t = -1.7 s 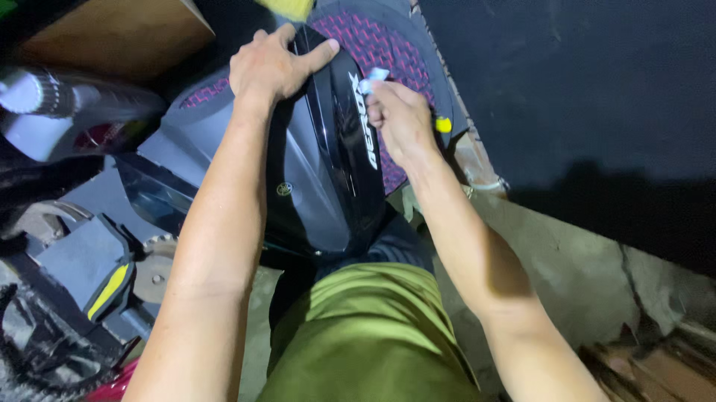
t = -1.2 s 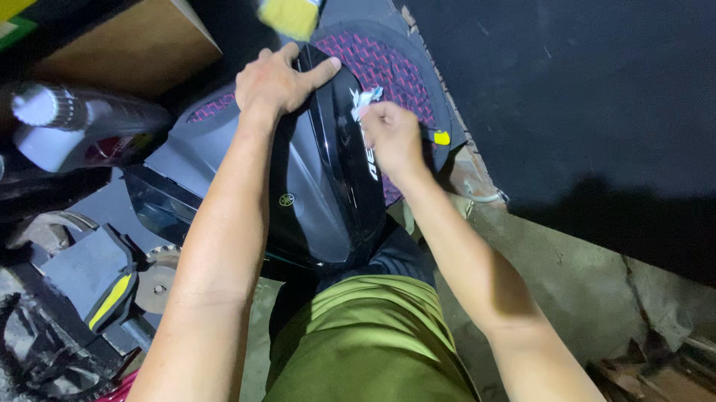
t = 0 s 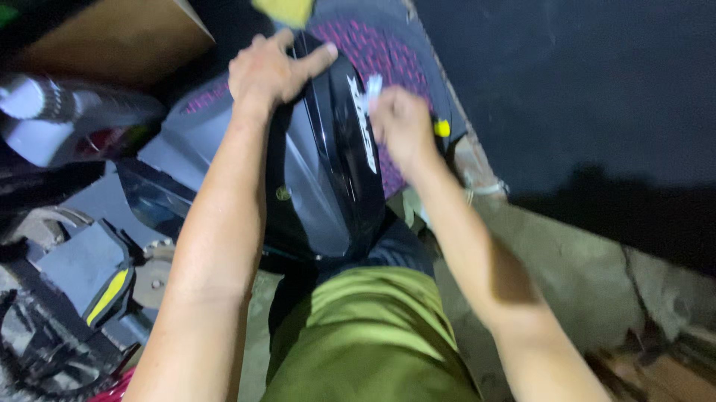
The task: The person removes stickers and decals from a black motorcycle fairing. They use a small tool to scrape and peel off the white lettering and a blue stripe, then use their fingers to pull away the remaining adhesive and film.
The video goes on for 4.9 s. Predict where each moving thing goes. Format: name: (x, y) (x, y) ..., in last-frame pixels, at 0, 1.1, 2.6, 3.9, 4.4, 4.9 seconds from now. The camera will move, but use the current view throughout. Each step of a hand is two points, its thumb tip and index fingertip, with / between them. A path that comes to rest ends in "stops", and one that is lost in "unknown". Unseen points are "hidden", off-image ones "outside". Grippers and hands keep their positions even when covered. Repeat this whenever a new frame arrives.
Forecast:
crumpled white and blue sticker wad: (370, 92) (355, 134) (346, 127) (339, 115) (354, 108) (360, 105)
right hand: (369, 104)/(368, 108) (355, 143)/(355, 147) (352, 137)/(356, 141) (351, 122)/(352, 124) (358, 115)/(354, 114) (360, 109)/(361, 115)

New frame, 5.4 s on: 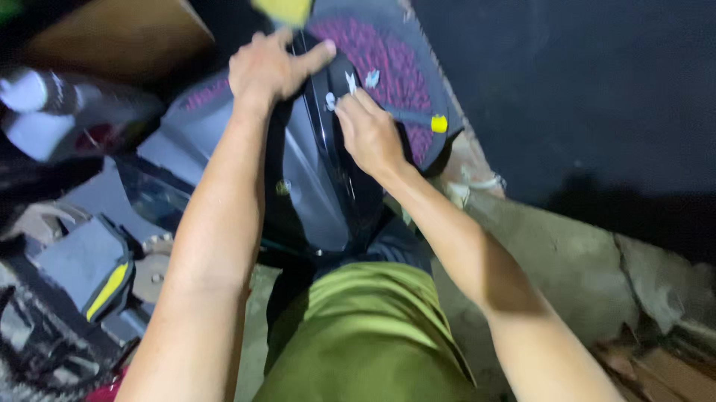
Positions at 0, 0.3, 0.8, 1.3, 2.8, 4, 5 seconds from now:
black motorcycle fairing: (288, 153) (285, 153) (287, 150) (285, 148) (282, 159) (275, 165) (267, 145)
crumpled white and blue sticker wad: (331, 103) (358, 81) (334, 96) (331, 89) (334, 65) (387, 105) (344, 51)
left hand: (333, 55)/(290, 39) (334, 51)/(287, 32) (332, 49)/(288, 33) (325, 34)/(287, 25) (318, 46)/(289, 40) (327, 46)/(282, 37) outside
right hand: (343, 111)/(345, 113) (359, 88)/(358, 92) (344, 107)/(345, 108) (339, 99)/(342, 100) (335, 69)/(336, 73) (385, 109)/(385, 119) (347, 64)/(337, 66)

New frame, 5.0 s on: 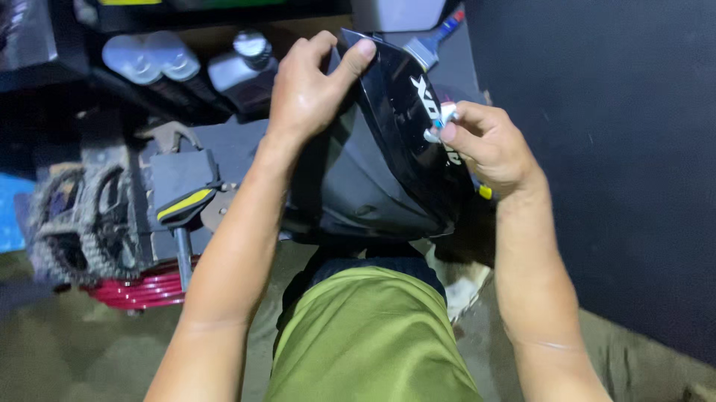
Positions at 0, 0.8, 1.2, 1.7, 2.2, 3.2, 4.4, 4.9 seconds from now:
black motorcycle fairing: (369, 156) (365, 141) (375, 141) (357, 184) (339, 210) (331, 221) stops
crumpled white and blue sticker wad: (441, 122) (450, 189) (460, 159) (454, 166) (428, 138) (405, 193) (426, 186) (407, 194)
left hand: (369, 55)/(341, 55) (402, 173)/(320, 64) (383, 157)/(327, 66) (324, 153)/(274, 112) (280, 164)/(248, 160) (285, 165)/(258, 159) stops
right hand: (440, 129)/(433, 129) (456, 189)/(448, 193) (458, 170)/(450, 168) (458, 168)/(447, 167) (432, 140)/(423, 142) (415, 199)/(411, 193) (424, 191)/(423, 192) (415, 199)/(416, 199)

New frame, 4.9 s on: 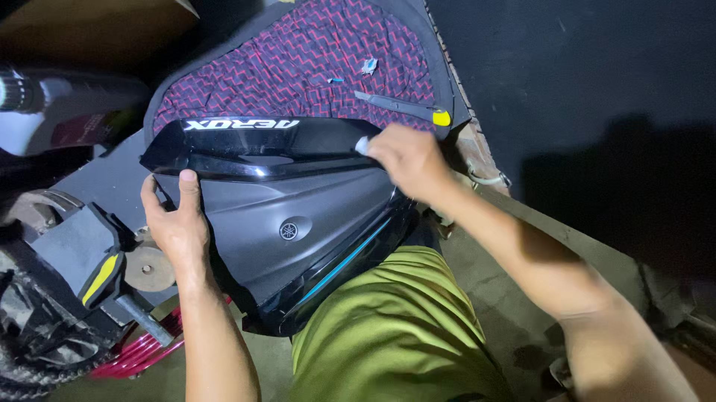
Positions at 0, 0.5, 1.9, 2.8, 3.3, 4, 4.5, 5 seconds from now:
black motorcycle fairing: (285, 210) (285, 209) (276, 208) (280, 208) (281, 210) (280, 206) (273, 207) (208, 220)
crumpled white and blue sticker wad: (364, 146) (358, 150) (269, 162) (270, 160) (242, 146) (246, 137) (234, 138) (214, 200)
left hand: (191, 173)/(153, 176) (188, 173)/(150, 176) (194, 172)/(147, 179) (197, 174)/(152, 181) (197, 173)/(156, 181) (195, 174)/(154, 180) (200, 177)/(154, 180) (194, 204)/(198, 200)
right hand: (375, 150)/(377, 149) (372, 154)/(369, 153) (274, 163)/(253, 156) (276, 158)/(259, 152) (257, 149)/(253, 143) (255, 141)/(261, 141) (244, 139)/(239, 153) (237, 199)/(228, 191)

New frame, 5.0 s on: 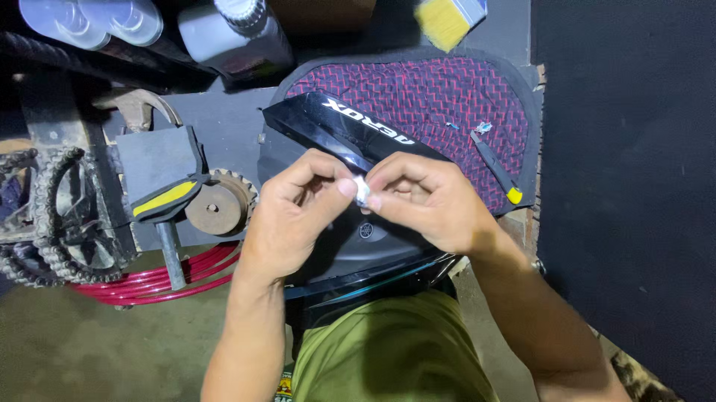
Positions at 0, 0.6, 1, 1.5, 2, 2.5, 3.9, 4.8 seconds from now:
crumpled white and blue sticker wad: (361, 191) (437, 133) (439, 137) (418, 167) (426, 173) (382, 140) (375, 136) (389, 123)
left hand: (351, 187)/(350, 185) (382, 151)/(387, 149) (366, 160)/(362, 147) (398, 171)/(400, 166) (401, 172)/(394, 153) (326, 140)/(292, 105) (336, 139)/(294, 105) (332, 143)/(293, 109)
right hand: (379, 199)/(370, 188) (459, 148)/(458, 130) (436, 142)/(463, 122) (432, 181)/(442, 157) (430, 182)/(453, 161) (377, 138)/(394, 132) (372, 124)/(385, 121) (385, 123)/(392, 122)

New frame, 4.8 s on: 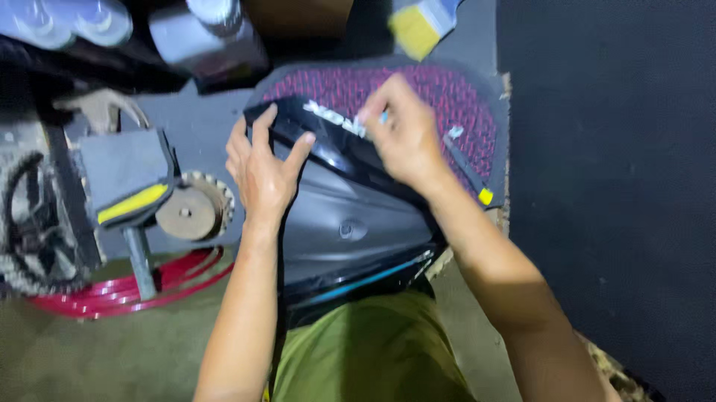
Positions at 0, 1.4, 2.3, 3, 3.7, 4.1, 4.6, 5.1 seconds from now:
crumpled white and blue sticker wad: (369, 119) (350, 150) (342, 140) (341, 138) (353, 108) (342, 131) (344, 127) (331, 126)
right hand: (364, 120)/(372, 119) (350, 151)/(363, 148) (343, 129)/(352, 130) (343, 124)/(350, 123) (347, 112)/(364, 115) (341, 120)/(355, 120) (346, 115)/(355, 117) (334, 116)/(346, 116)

